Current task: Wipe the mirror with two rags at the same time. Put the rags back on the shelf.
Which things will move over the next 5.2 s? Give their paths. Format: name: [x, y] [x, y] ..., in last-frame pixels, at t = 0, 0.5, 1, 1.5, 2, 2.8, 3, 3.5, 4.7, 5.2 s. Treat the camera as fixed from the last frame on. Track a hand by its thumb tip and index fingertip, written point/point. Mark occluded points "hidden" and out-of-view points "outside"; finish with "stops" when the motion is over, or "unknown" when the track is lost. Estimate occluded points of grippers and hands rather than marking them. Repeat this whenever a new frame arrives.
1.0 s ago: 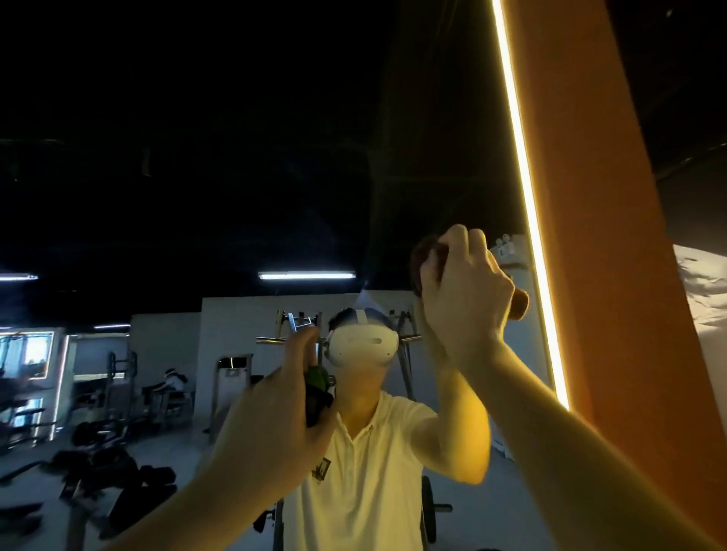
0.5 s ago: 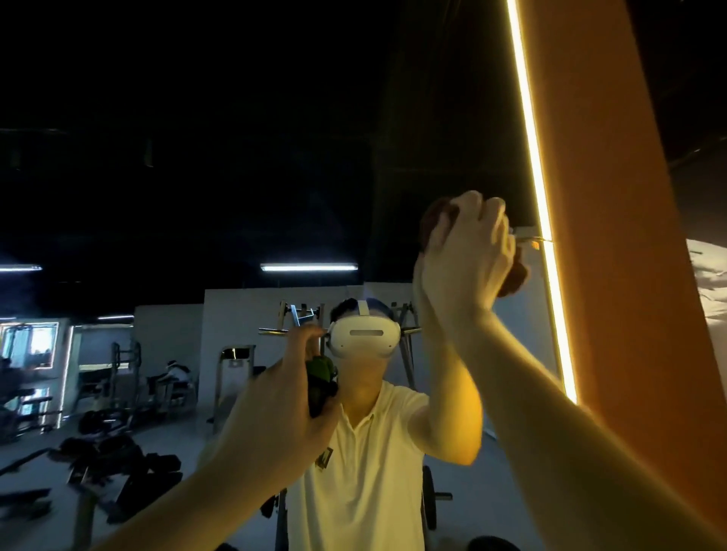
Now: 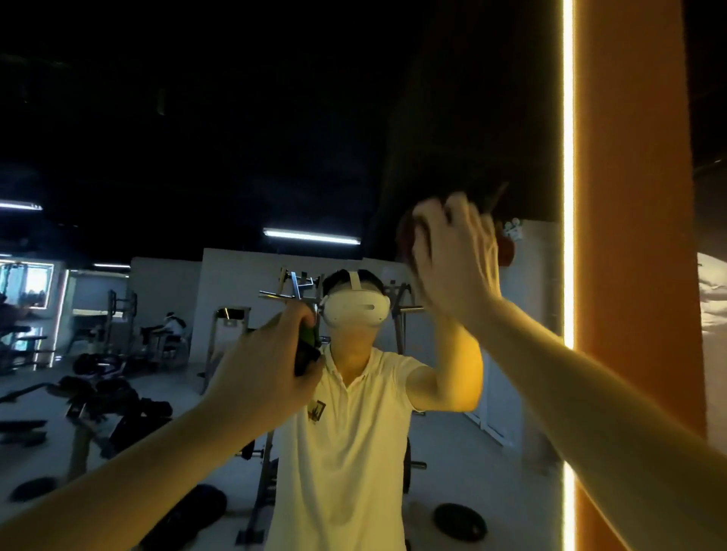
green rag with black trim: [306, 348] [318, 357] [324, 365] [333, 398] [385, 477] outside outside hidden hidden hidden
brown rag: [457, 239] [423, 357] [415, 438] [421, 355] [530, 319] outside outside hidden hidden hidden
left hand: [328, 360]/[314, 328] [327, 362]/[314, 330] [344, 365]/[326, 344] [345, 403]/[337, 375] [391, 491]/[382, 420] outside outside unknown
right hand: [417, 233]/[419, 214] [394, 386]/[390, 353] [380, 484]/[381, 457] [386, 374]/[392, 351] [508, 333]/[500, 311] outside outside unknown

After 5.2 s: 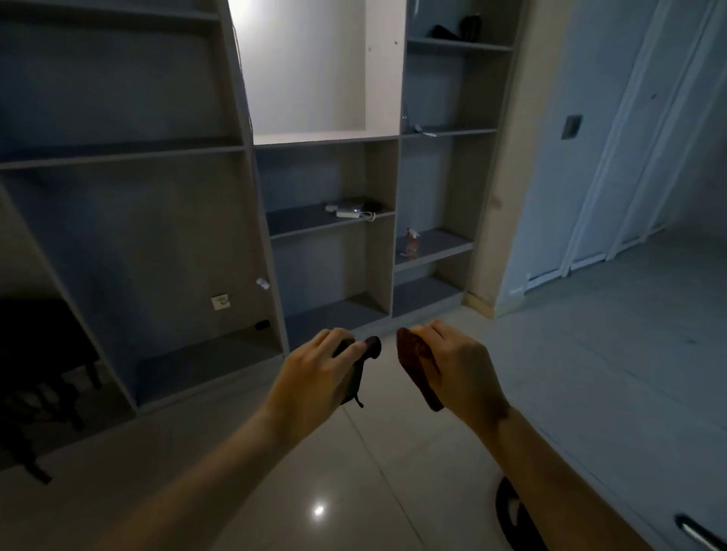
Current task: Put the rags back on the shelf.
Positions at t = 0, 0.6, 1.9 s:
green rag with black trim: [359, 361] [352, 184] [317, 131]
brown rag: [416, 364] [386, 181] [348, 127]
left hand: [349, 387]/[362, 347] [350, 178]/[352, 171] [337, 138]/[323, 133]
right hand: [413, 347]/[413, 337] [387, 163]/[383, 163] [339, 136]/[340, 132]

